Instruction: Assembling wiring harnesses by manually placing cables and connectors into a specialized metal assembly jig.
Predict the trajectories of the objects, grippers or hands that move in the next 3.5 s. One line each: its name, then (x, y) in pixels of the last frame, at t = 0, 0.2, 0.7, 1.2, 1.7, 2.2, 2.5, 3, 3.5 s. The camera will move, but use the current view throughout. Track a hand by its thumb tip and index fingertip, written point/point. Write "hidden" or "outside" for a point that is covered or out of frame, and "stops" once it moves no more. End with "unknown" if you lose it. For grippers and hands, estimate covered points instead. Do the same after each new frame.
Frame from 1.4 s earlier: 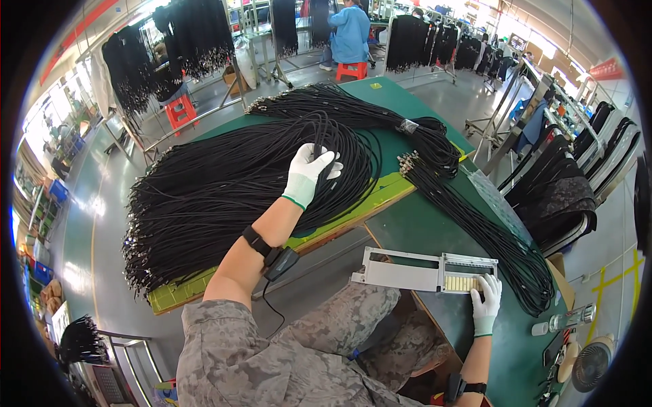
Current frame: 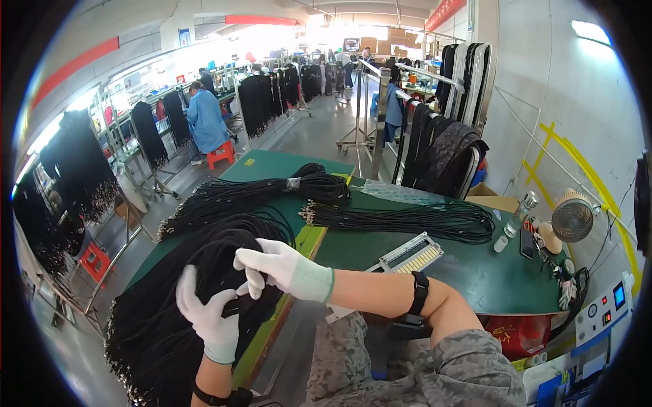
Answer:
small bunch of black cables: (226, 267) (194, 292) (217, 247) (379, 286) (467, 286) (480, 287) (479, 286) (478, 281) (477, 275)
metal assembly jig: (389, 269) (389, 269) (389, 269) (389, 269) (389, 269) (389, 269) (383, 271) (390, 287) (394, 289)
left hand: (239, 298)/(235, 291) (197, 282)/(194, 273) (87, 301)/(82, 293) (209, 265)/(204, 258) (415, 285)/(412, 280) (396, 283)/(396, 272) (351, 285)/(349, 268) (372, 308)/(363, 280) (375, 281)/(373, 266)
right hand: (239, 254)/(238, 269) (195, 306)/(213, 309) (371, 177)/(356, 195) (483, 237)/(473, 244) (493, 277)/(500, 262) (431, 284)/(428, 278) (431, 281)/(429, 275) (436, 281)/(437, 271) (422, 280)/(422, 271)

